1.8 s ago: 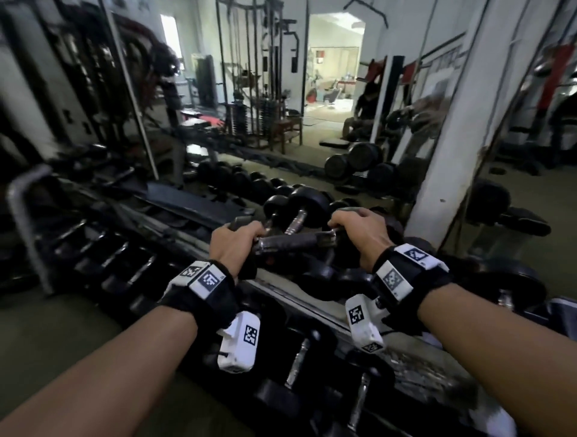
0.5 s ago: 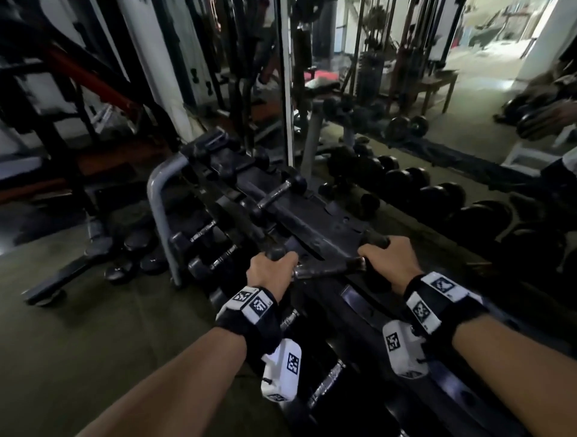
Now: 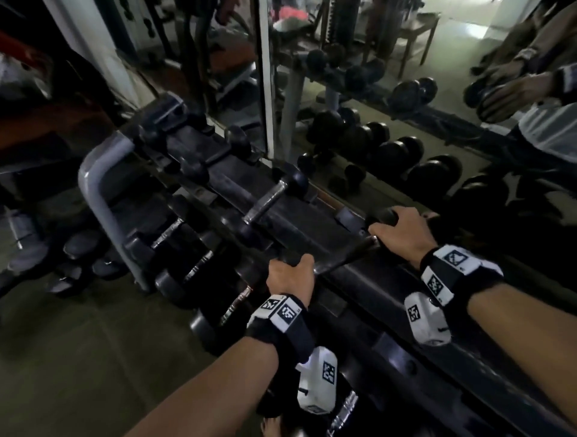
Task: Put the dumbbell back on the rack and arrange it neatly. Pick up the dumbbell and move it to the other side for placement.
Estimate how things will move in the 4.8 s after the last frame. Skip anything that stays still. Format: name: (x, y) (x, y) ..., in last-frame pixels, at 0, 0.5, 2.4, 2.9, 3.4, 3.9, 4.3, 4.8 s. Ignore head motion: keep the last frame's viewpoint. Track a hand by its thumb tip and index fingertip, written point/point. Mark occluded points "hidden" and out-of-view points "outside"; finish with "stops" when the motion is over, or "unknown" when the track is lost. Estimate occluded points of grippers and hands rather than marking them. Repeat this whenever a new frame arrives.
small black dumbbell with steel handle: (344, 256) (339, 245) (338, 257) stops
right hand: (370, 228)/(375, 228) (349, 216)/(353, 206) unknown

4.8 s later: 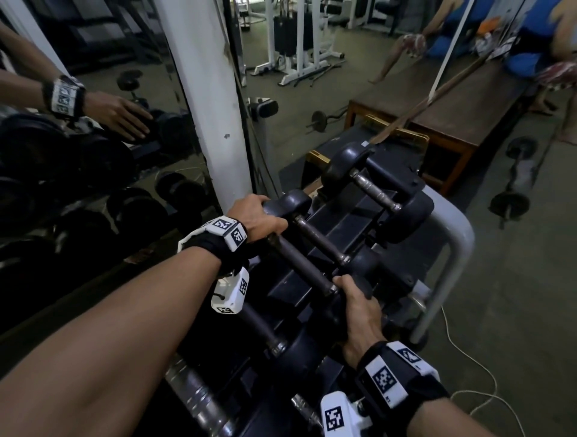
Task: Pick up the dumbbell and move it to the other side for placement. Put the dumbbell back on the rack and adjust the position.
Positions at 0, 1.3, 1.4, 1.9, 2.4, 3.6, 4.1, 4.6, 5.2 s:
black dumbbell with dark handle: (302, 264) (170, 336) outside hidden outside outside outside outside outside
right hand: (330, 275)/(335, 282) (281, 214)/(276, 214) (195, 284)/(223, 264) unknown

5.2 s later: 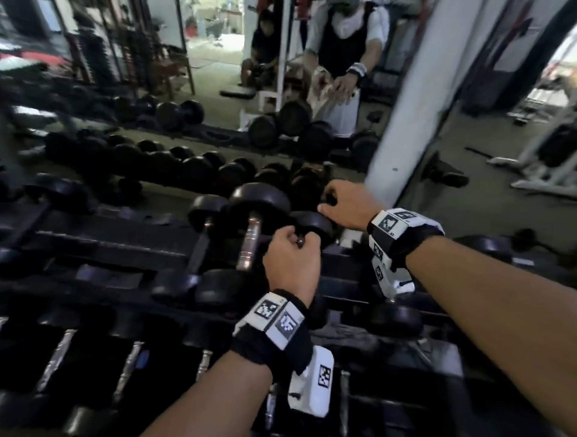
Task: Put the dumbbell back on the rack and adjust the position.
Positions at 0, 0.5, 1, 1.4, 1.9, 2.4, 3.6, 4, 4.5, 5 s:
black dumbbell with dark handle: (388, 293) (392, 273) (390, 274) (392, 277) (397, 277) (379, 223) (78, 199) (89, 215) (116, 232) (119, 237)
left hand: (309, 231)/(295, 225) (394, 297)/(363, 303) (390, 297)/(361, 309) (393, 294)/(395, 311) (399, 294)/(389, 311) (368, 230)/(327, 240) (20, 211)/(6, 232) (55, 231)/(47, 248) (89, 247)/(70, 272) (96, 254)/(73, 280)
right hand: (318, 206)/(326, 194) (387, 242)/(392, 225) (377, 250)/(374, 236) (375, 250)/(369, 233) (387, 247)/(384, 234) (393, 186)/(399, 177) (106, 163)/(132, 154) (97, 186)/(116, 174) (112, 205)/(124, 192) (117, 209)/(128, 195)

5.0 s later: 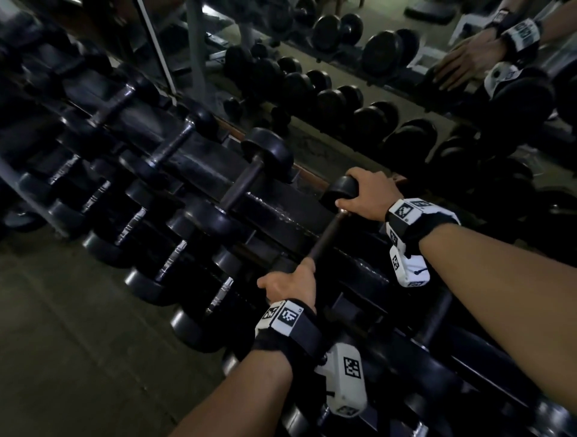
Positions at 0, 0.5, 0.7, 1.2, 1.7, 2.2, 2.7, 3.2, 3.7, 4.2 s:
large black dumbbell with chrome handle: (552, 417) (552, 417) (552, 417) (552, 417) (576, 390) (564, 383) outside outside outside outside
left hand: (311, 263)/(280, 281) (318, 252)/(288, 279) (329, 294)/(300, 309) (486, 382)/(427, 351) outside/(483, 431) outside outside outside outside outside
right hand: (336, 203)/(346, 182) (339, 206)/(352, 181) (363, 220)/(377, 187) (554, 296)/(555, 260) outside outside outside outside outside outside

